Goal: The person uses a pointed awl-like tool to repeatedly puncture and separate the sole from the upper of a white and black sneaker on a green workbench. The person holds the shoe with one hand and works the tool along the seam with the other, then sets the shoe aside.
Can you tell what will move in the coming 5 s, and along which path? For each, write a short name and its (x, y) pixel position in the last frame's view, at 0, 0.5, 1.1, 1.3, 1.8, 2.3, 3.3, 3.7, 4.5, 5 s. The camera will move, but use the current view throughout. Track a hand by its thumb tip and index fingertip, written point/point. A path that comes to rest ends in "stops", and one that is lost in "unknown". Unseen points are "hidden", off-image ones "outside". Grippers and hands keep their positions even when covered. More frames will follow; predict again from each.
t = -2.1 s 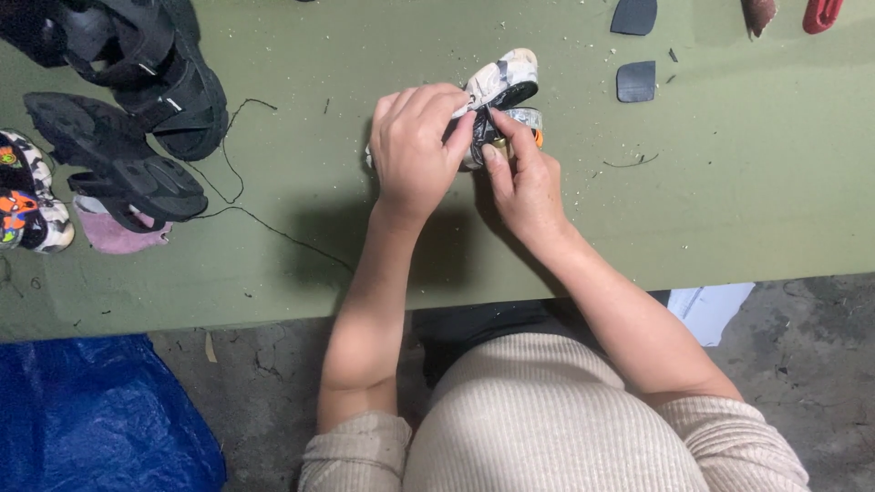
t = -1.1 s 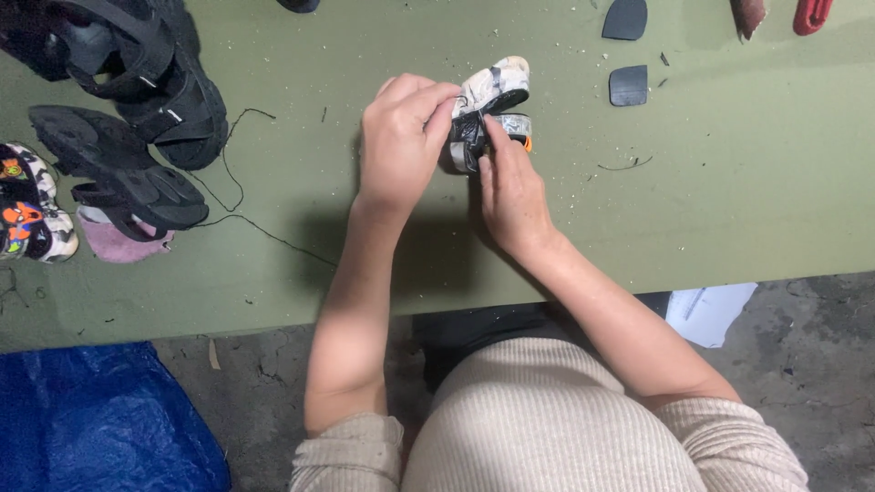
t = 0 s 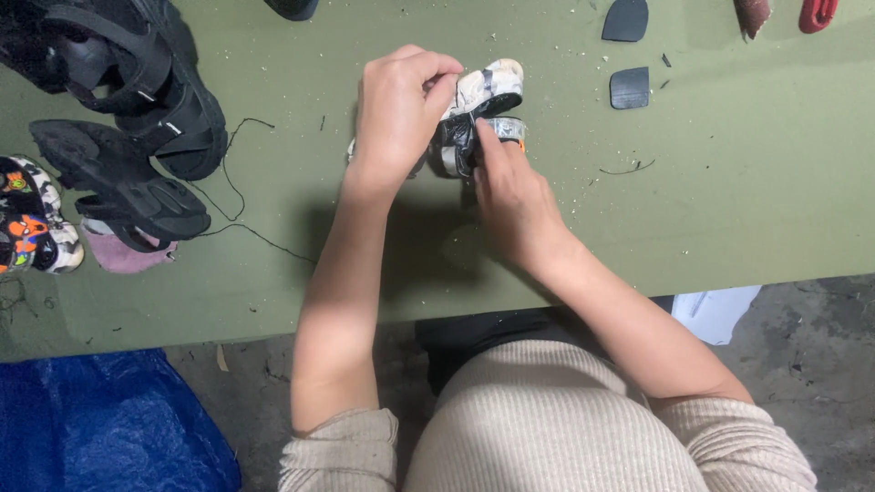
white and black child's sandal: (458, 120) (453, 114) (448, 117) (453, 116) (453, 114) (440, 115) (453, 109) (454, 107) (459, 96) (462, 99)
wooden-handled awl: (477, 148) (473, 136) (468, 136) (469, 135) (467, 133) (468, 129) (468, 136) (470, 134) (478, 135) (480, 137)
left hand: (444, 75)/(460, 73) (435, 65)/(450, 65) (432, 54)/(450, 52) (436, 46)/(470, 28) (425, 87)/(449, 77) (410, 58)/(443, 20) (419, 87)/(440, 80) (411, 96)/(438, 89) (432, 93)/(438, 83) (442, 91)/(443, 104)
right hand: (483, 171)/(480, 123) (476, 156)/(477, 110) (474, 151)/(476, 110) (473, 149)/(475, 112) (472, 149)/(475, 110) (482, 172)/(478, 107) (474, 150)/(470, 104) (478, 151)/(470, 103) (475, 146)/(471, 100) (475, 140)/(475, 99)

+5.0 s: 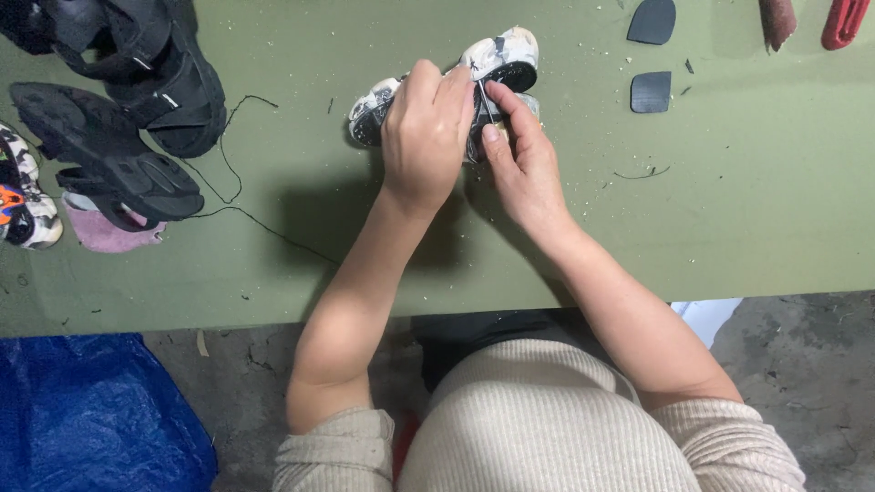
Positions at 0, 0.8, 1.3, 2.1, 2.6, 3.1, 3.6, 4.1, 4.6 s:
wooden-handled awl: (494, 126) (499, 125) (500, 129) (504, 137) (504, 138) (508, 136) (507, 135) (513, 147) (525, 153)
left hand: (459, 74)/(459, 89) (464, 71)/(466, 69) (465, 68)/(466, 69) (460, 70)/(460, 69) (457, 70)/(461, 68) (457, 67)/(458, 67) (455, 69)/(458, 67) (459, 72)/(458, 75) (465, 90)/(466, 97)
right hand: (489, 128)/(490, 86) (498, 130)/(491, 79) (500, 138)/(490, 78) (507, 147)/(491, 100) (501, 150)/(495, 115) (504, 146)/(494, 114) (501, 147)/(497, 121) (516, 145)/(500, 127) (516, 165)/(519, 145)

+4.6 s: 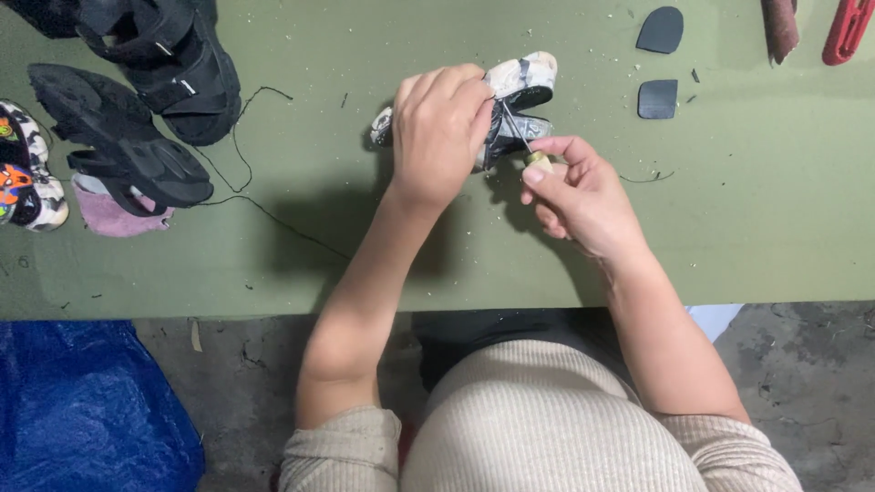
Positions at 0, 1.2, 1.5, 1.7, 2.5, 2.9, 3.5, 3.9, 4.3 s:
white and black child's sandal: (499, 104) (500, 99) (499, 100) (495, 105) (490, 116) (475, 122) (484, 123) (483, 125) (495, 120)
wooden-handled awl: (537, 160) (523, 164) (552, 143) (575, 113) (559, 83) stops
left hand: (483, 96)/(483, 102) (485, 92)/(483, 97) (483, 95)/(484, 95) (480, 102)/(484, 95) (480, 135)/(481, 145) (464, 154)/(465, 160) (483, 29)/(486, 49) (461, 106)/(470, 56) (476, 118)/(482, 97)
right hand: (528, 171)/(532, 151) (519, 167)/(514, 153) (546, 151)/(552, 128) (553, 123)/(574, 94) (533, 117)/(547, 52) (533, 117)/(548, 53) (543, 118)/(549, 59) stops

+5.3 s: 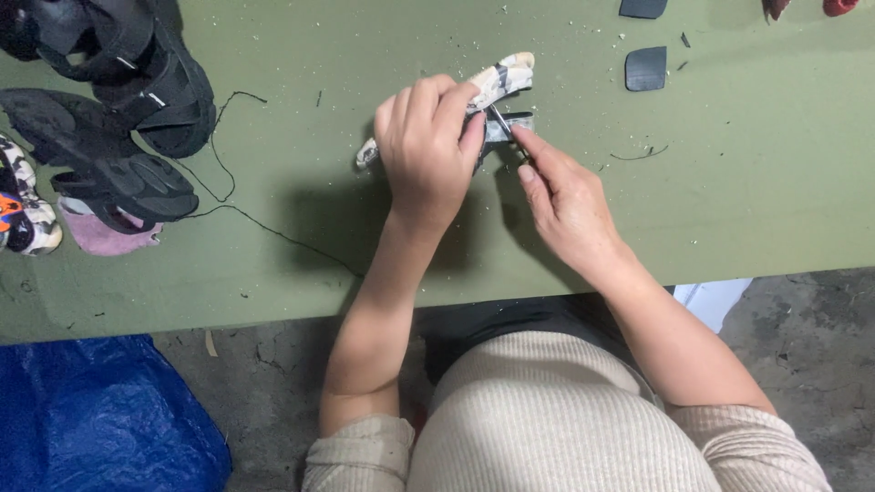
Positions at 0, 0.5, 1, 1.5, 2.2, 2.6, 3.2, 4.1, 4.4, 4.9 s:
white and black child's sandal: (484, 107) (475, 91) (467, 84) (464, 83) (462, 81) (463, 81) (465, 81) (464, 86) stops
wooden-handled awl: (522, 154) (507, 136) (503, 122) (498, 119) (494, 114) (496, 112) (490, 113) (489, 108) (490, 113) (493, 117)
left hand: (474, 106)/(470, 91) (463, 79)/(462, 67) (456, 66)/(455, 53) (451, 61)/(445, 53) (448, 64)/(445, 48) (451, 68)/(449, 57) (453, 68)/(452, 58) (448, 66)/(453, 63) (447, 67)/(453, 64) (441, 57)/(440, 85)
right hand: (526, 169)/(515, 129) (510, 150)/(501, 105) (504, 136)/(497, 93) (501, 133)/(492, 87) (499, 128)/(489, 83) (497, 117)/(484, 76) (489, 120)/(487, 76) (484, 112)/(483, 79) (484, 117)/(484, 82) (485, 124)/(487, 83)

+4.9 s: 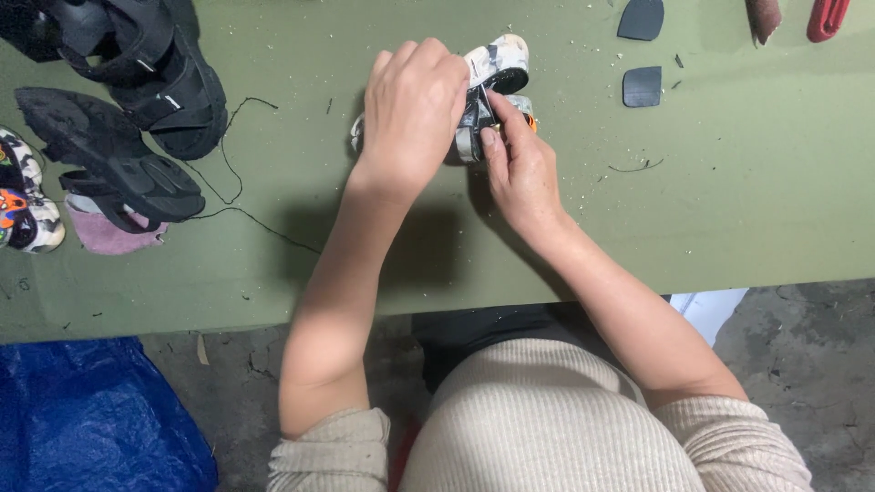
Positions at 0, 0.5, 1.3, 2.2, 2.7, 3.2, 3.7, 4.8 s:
white and black child's sandal: (474, 101) (473, 103) (462, 114) (475, 99) (475, 103) (472, 84) (372, 89) (251, 83)
wooden-handled awl: (496, 128) (493, 133) (493, 139) (501, 131) (502, 139) (518, 154) (539, 148) (579, 104)
left hand: (449, 71)/(447, 96) (447, 81)/(438, 102) (442, 48)/(457, 57) (462, 93)/(457, 80) (460, 94)/(457, 81) (454, 74)/(446, 56) (339, 88)/(329, 75) (211, 89)/(199, 80)
right hand: (489, 134)/(491, 97) (486, 140)/(487, 100) (488, 145)/(490, 104) (511, 148)/(501, 102) (503, 151)/(500, 112) (517, 163)/(517, 122) (538, 155)/(536, 115) (571, 132)/(579, 76)

